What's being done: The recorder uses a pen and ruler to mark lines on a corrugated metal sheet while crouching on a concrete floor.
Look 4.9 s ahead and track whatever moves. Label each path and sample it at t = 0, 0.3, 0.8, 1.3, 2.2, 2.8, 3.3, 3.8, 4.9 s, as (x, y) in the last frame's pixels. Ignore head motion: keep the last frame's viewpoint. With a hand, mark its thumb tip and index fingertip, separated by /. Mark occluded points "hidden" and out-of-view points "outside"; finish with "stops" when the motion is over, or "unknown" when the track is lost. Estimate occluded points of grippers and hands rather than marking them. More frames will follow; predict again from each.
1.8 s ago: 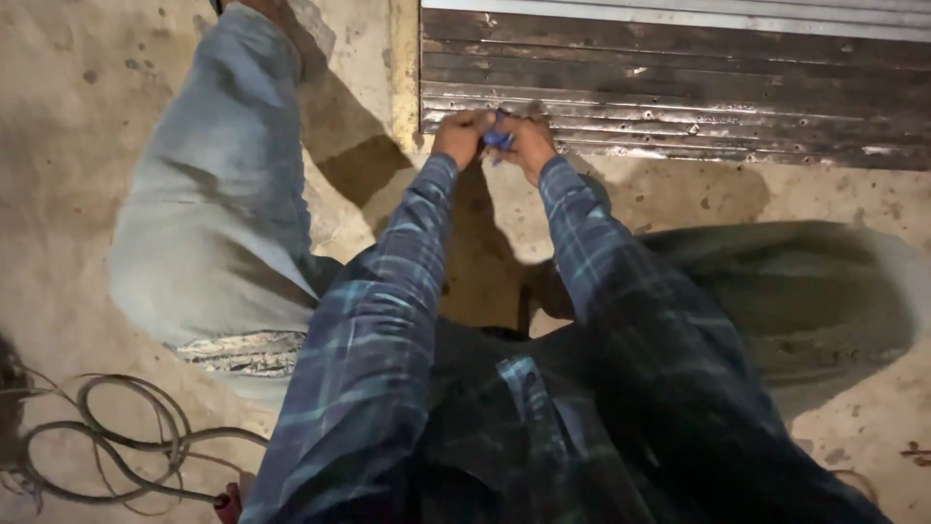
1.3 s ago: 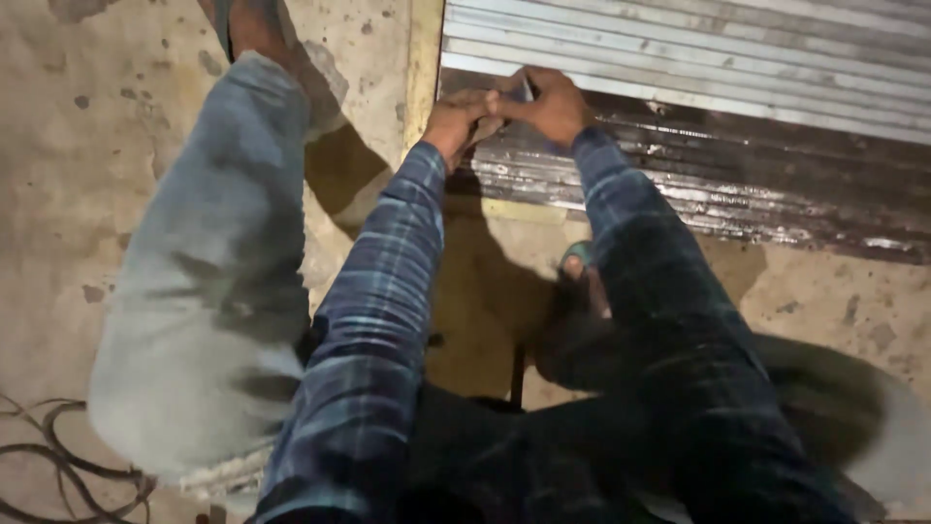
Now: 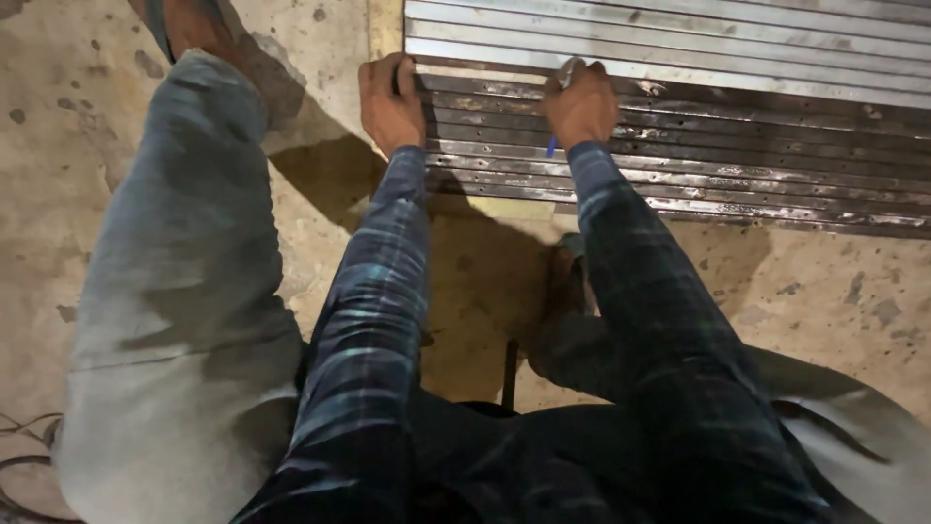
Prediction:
blue tape measure: (566, 74) (561, 73) (560, 67) (565, 72) (558, 80) (498, 182) (457, 217) (465, 153) (469, 118)
blue and white pen: (553, 143) (548, 140) (544, 138) (552, 126) (545, 130) (508, 204) (478, 233) (498, 249) hidden
silver marker with black cap: hidden hidden hidden hidden (519, 116) (519, 116) (519, 116) (524, 130) (496, 313)
left hand: (407, 58)/(401, 56) (404, 75)/(397, 57) (406, 81)/(404, 60) (404, 82)/(404, 61) (407, 83)/(399, 63) (465, 110)/(451, 108) (468, 162)/(468, 175) (451, 130)/(455, 126) (451, 51)/(483, 27)
right hand: (550, 79)/(565, 75) (547, 78)/(559, 77) (545, 76)/(563, 70) (545, 76)/(562, 70) (538, 86)/(556, 81) (478, 180)/(481, 171) (456, 192)/(458, 201) (548, 64)/(539, 41) (520, 51)/(502, 58)

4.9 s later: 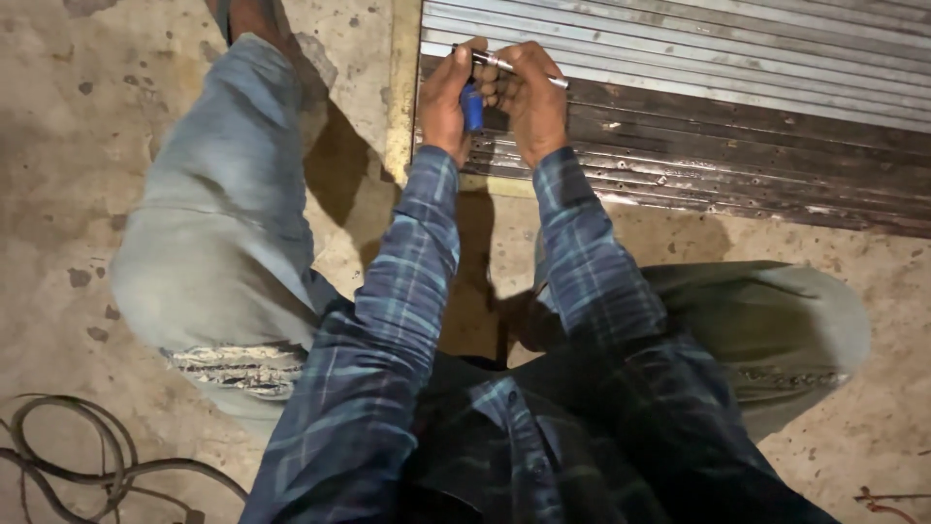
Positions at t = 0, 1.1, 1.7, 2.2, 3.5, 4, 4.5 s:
blue tape measure: (471, 108) (451, 69) (466, 174) (457, 198) (456, 193) (455, 196) (470, 171)
silver marker with black cap: (512, 67) (540, 1) (556, 54) (553, 17) (542, 12) (546, 11) (508, 93)
left hand: (461, 49)/(483, 42) outside (462, 131)/(466, 144) (463, 157)/(465, 172) (462, 154)/(465, 167) (461, 155)/(464, 167) (462, 128)/(471, 134)
right hand: (511, 51)/(498, 60) (591, 15)/outside (559, 79)/(559, 78) (538, 65)/(543, 59) (540, 65)/(543, 61) (542, 64)/(544, 61) (528, 112)/(523, 110)

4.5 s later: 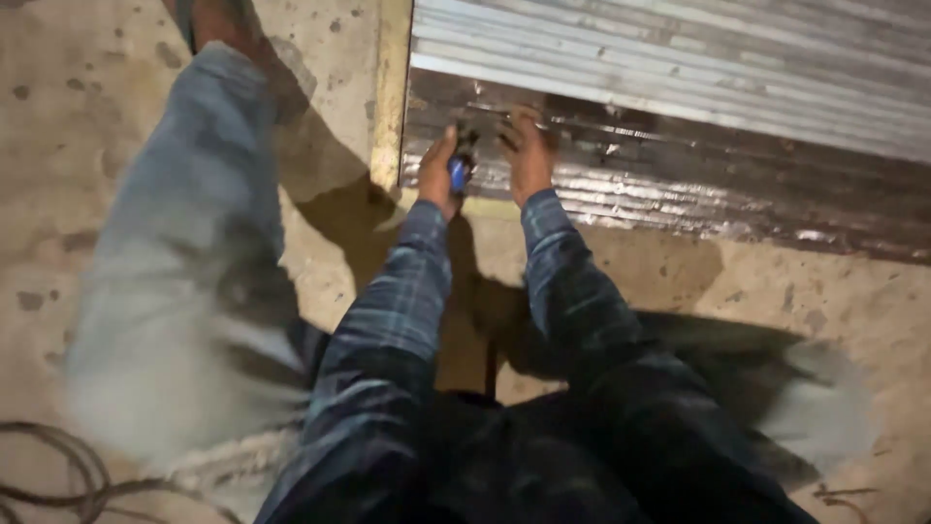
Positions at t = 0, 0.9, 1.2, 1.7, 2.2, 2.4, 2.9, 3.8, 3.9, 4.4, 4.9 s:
blue tape measure: (458, 173) (505, 194) (513, 196) (532, 201) (538, 186) (541, 192) (463, 291) outside outside (622, 515) (629, 504)
silver marker with black cap: (506, 115) (570, 155) (582, 158) (589, 157) (585, 151) (565, 144) (536, 225) (652, 442) (689, 506) (657, 491) (661, 482)
left hand: (450, 128)/(460, 133) (506, 144)/(509, 125) (521, 143)/(523, 128) (541, 142)/(542, 139) (555, 114)/(545, 145) (572, 114)/(559, 137) (535, 211)/(508, 188) (709, 522)/(699, 500) outside/(701, 512) (687, 518)/(660, 495) (694, 509)/(660, 489)
right hand: (522, 111)/(517, 106) (556, 148)/(533, 135) (582, 143)/(578, 141) (585, 144)/(581, 150) (690, 168)/(690, 154) (655, 193)/(666, 155) outside (654, 430)/(658, 425) (641, 434)/(643, 427) (604, 490)/(597, 476) (590, 471)/(587, 465)

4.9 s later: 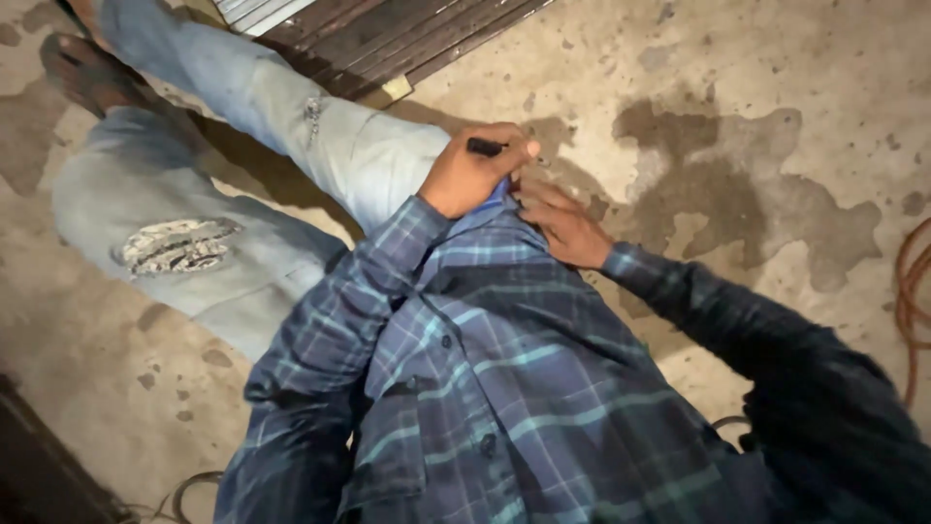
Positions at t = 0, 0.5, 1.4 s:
blue tape measure: (499, 191) (484, 183) (470, 170)
silver marker with black cap: (503, 151) (489, 141) (468, 130)
left hand: (536, 148)/(524, 165) (519, 138)/(508, 154) (495, 121)/(493, 135)
right hand: (532, 230)/(518, 222) (529, 223)/(515, 217) (508, 214)/(496, 202)

